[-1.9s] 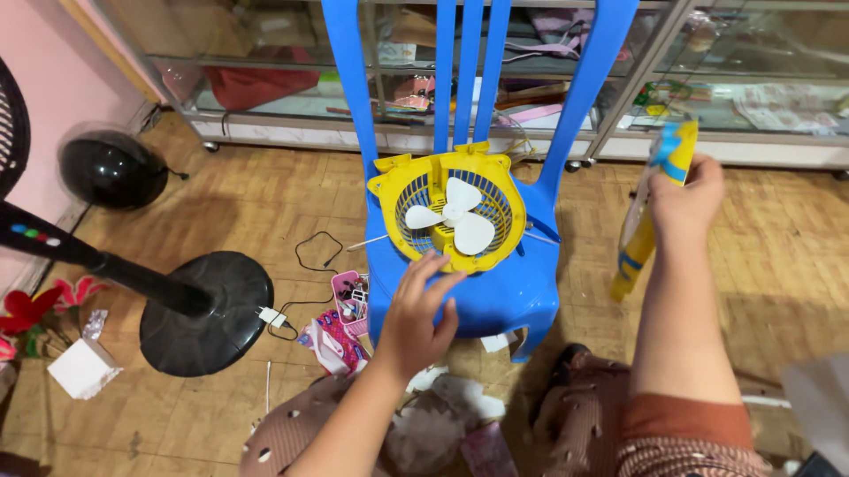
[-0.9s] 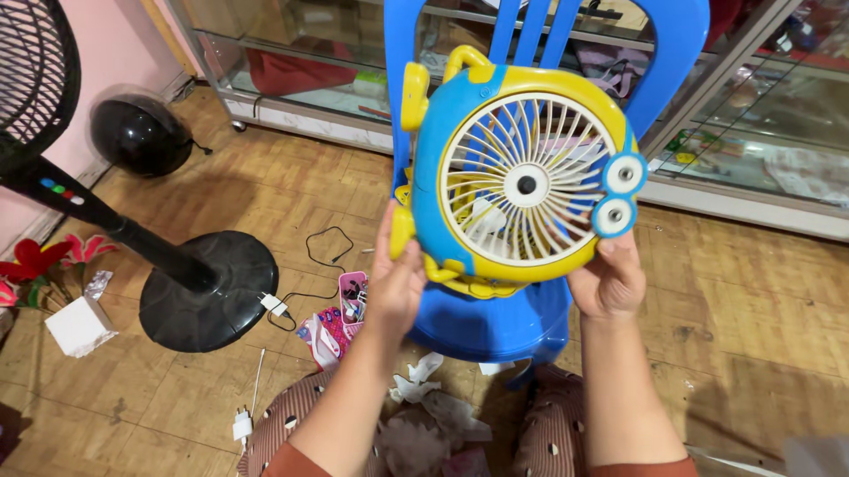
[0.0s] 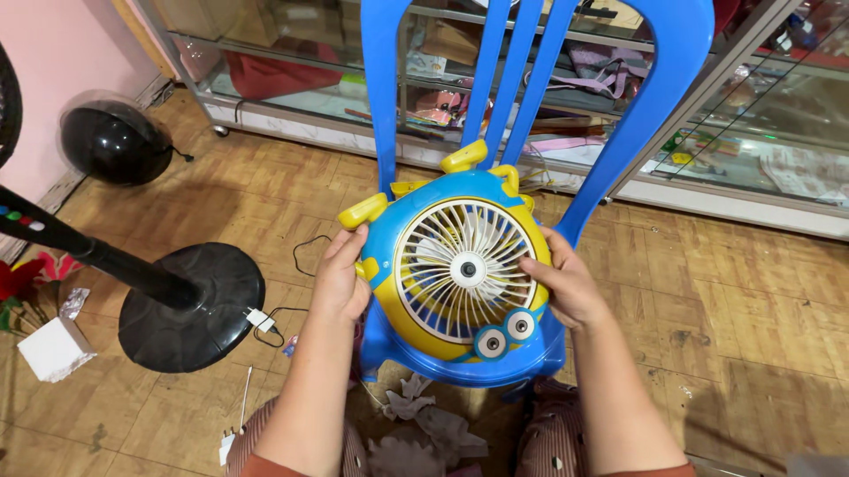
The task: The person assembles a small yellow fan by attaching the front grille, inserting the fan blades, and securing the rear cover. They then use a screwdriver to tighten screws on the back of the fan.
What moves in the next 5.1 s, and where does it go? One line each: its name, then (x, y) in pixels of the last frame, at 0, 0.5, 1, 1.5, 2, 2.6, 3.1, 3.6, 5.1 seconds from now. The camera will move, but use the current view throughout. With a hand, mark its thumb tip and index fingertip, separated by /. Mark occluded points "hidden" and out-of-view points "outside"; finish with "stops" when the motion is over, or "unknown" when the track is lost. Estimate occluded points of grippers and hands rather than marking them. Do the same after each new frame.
yellow and blue minion fan front grille: (462, 269) (521, 211) (540, 208) (561, 218) (605, 212) (633, 222) (669, 249) (549, 327) (473, 259)
yellow fan rear housing with white blades: (454, 265) (454, 265) (454, 265) (455, 296) (474, 334) (506, 315) (507, 298) (496, 268) (455, 221)
left hand: (360, 228)/(370, 210) (407, 248)/(383, 220) (420, 302)/(405, 278) (420, 316)/(387, 283) (393, 240)/(426, 188) (486, 231)/(516, 215) (410, 285)/(387, 231) (409, 278)/(401, 233) (386, 280)/(393, 245)
right hand: (525, 261)/(523, 231) (588, 227)/(585, 219) (605, 236)/(598, 225) (623, 250)/(617, 241) (663, 256)/(656, 246) (696, 261)/(702, 253) (723, 273)/(767, 256) (604, 352)/(598, 298) (525, 228)/(545, 205)

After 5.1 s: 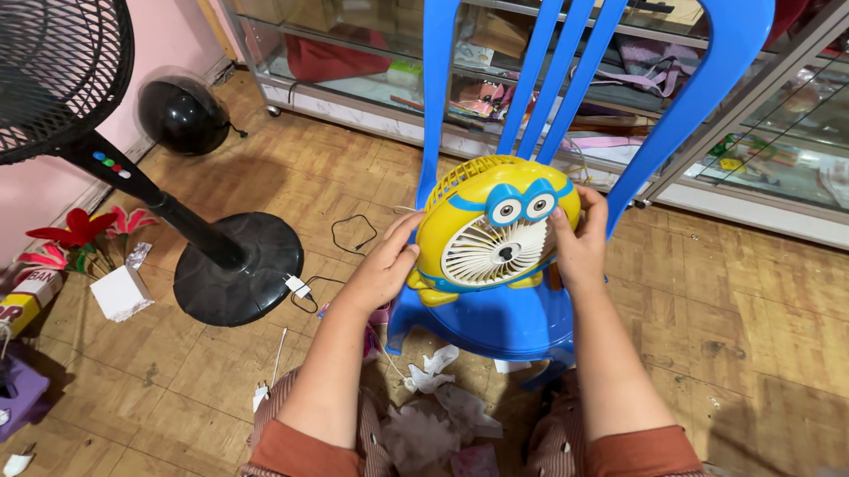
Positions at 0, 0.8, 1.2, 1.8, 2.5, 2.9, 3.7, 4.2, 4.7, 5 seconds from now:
yellow and blue minion fan front grille: (499, 236) (497, 239) (498, 241) (497, 243) (499, 244) (498, 250) (504, 266) (490, 299) (483, 307) (461, 290)
yellow fan rear housing with white blades: (484, 186) (482, 183) (484, 184) (485, 184) (487, 185) (487, 190) (505, 222) (494, 269) (486, 283) (463, 269)
left hand: (415, 248)/(424, 216) (449, 261)/(424, 210) (442, 257)/(424, 212) (417, 238)/(425, 216) (441, 264)/(431, 211) (440, 268)/(426, 217) (436, 283)/(431, 248) (423, 304)/(438, 294) (416, 324)/(432, 317) (397, 299)/(406, 289)
right hand: (553, 211)/(574, 190) (563, 215)/(580, 191) (562, 220)/(584, 201) (557, 219)/(584, 198) (561, 219)/(588, 197) (590, 202)/(582, 209) (603, 236)/(586, 244) (562, 291)/(560, 273) (552, 303)/(548, 282) (525, 298)/(527, 276)

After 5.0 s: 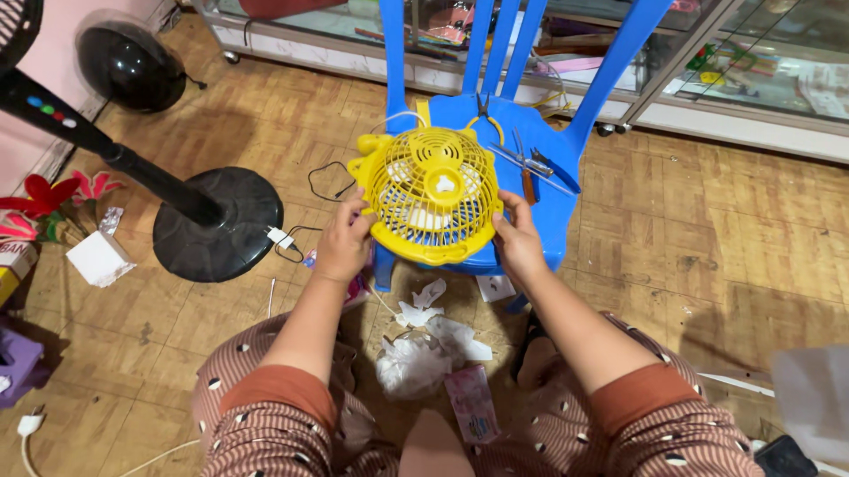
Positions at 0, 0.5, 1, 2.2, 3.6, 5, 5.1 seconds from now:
yellow and blue minion fan front grille: (431, 212) (451, 220) (461, 203) (462, 189) stops
yellow fan rear housing with white blades: (432, 192) (456, 202) (464, 186) (465, 173) stops
white paper holding screws: (495, 286) (495, 286) (495, 286) (493, 302) hidden (540, 220) (537, 224)
left hand: (369, 228)/(376, 216) (428, 272)/(441, 265) (463, 260)/(480, 248) (431, 292)/(442, 276) (431, 288)/(438, 273) (486, 286)/(490, 269) (490, 288)/(494, 272)
right hand: (496, 215)/(498, 194) (530, 186)/(523, 183) (532, 195)/(528, 174) (472, 322)/(474, 316) (470, 300)/(464, 278) (547, 239)/(547, 234) (541, 241)/(542, 236)

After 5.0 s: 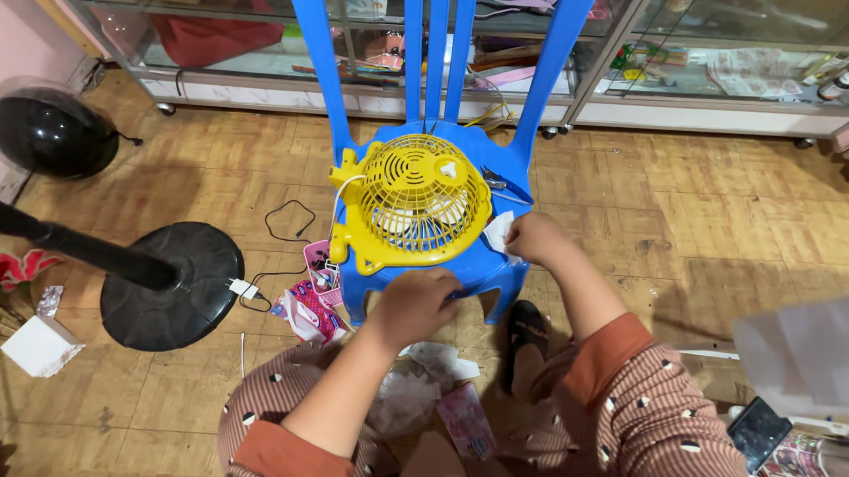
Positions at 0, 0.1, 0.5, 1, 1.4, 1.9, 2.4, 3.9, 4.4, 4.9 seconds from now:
white paper holding screws: (499, 232) (497, 235) (488, 241) (487, 242) (490, 245) (482, 241) stops
left hand: (456, 308)/(458, 290) (461, 309)/(462, 292) (483, 318)/(491, 274) (468, 309)/(479, 267) (475, 310)/(477, 261) (476, 309)/(487, 266) (478, 308)/(468, 272) (428, 269)/(409, 212) stops
right hand: (510, 248)/(509, 243) (504, 250)/(504, 245) (490, 255)/(496, 257) (505, 246)/(507, 240) (506, 258)/(503, 245) (504, 245)/(506, 237) (507, 243)/(506, 238) (458, 263)/(458, 256) (458, 269)/(450, 259) (456, 269)/(440, 251)

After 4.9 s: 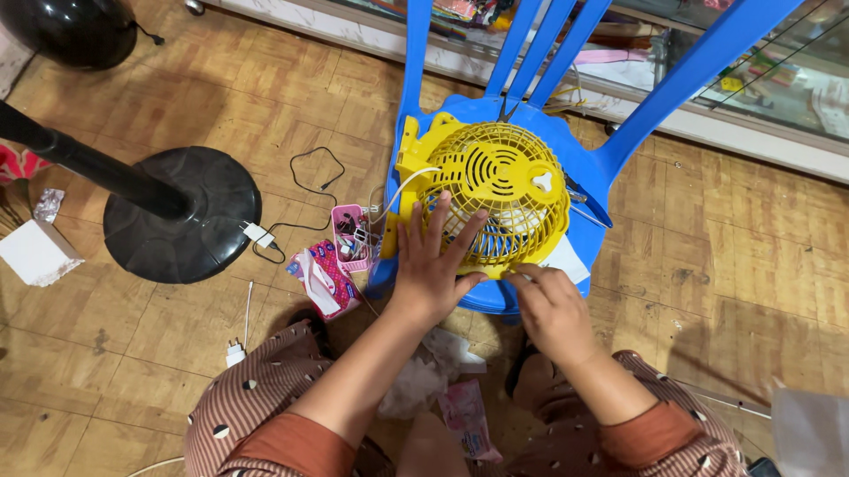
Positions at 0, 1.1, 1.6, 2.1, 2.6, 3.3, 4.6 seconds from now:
clear-handled screwdriver: (581, 200) (581, 200) (595, 183) (668, 183) (575, 231) (567, 232) (555, 237)
left hand: (486, 280)/(482, 216) (482, 283)/(484, 217) (484, 280)/(485, 215) (476, 265)/(485, 207) (477, 258)/(485, 205) stops
right hand: (519, 293)/(508, 271) (589, 228)/(590, 213) (595, 180)/(597, 176) (703, 175)/(702, 167) (568, 237)/(571, 219) (557, 233)/(561, 219) (549, 239)/(552, 203)

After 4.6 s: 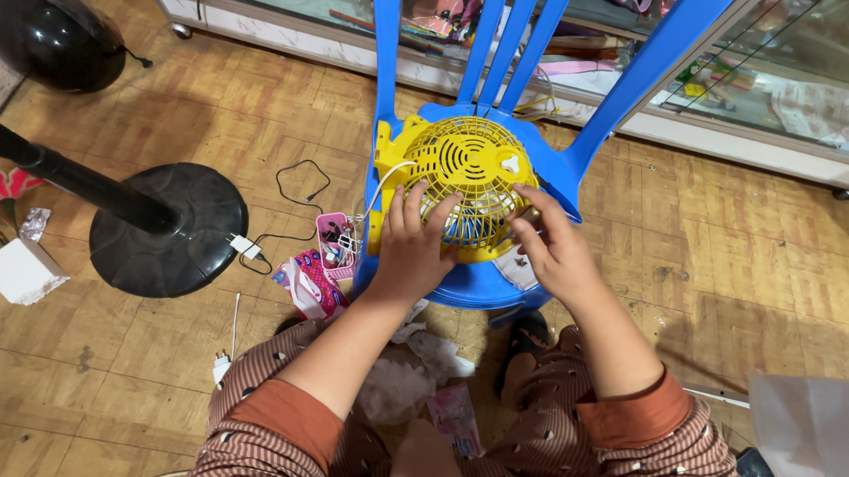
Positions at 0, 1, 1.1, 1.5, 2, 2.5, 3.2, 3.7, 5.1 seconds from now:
left hand: (456, 248)/(457, 195) (454, 251)/(456, 196) (454, 253)/(458, 200) (456, 244)/(462, 194) (508, 241)/(497, 229) (509, 243)/(498, 230) (507, 243)/(498, 233) (505, 240)/(499, 231) (511, 240)/(505, 229)
right hand: (516, 225)/(517, 192) (517, 216)/(506, 205) (520, 219)/(508, 199) (513, 230)/(517, 211) (510, 231)/(515, 209) (525, 228)/(515, 209) (516, 230)/(521, 202) (516, 231)/(515, 203) (518, 227)/(521, 207)

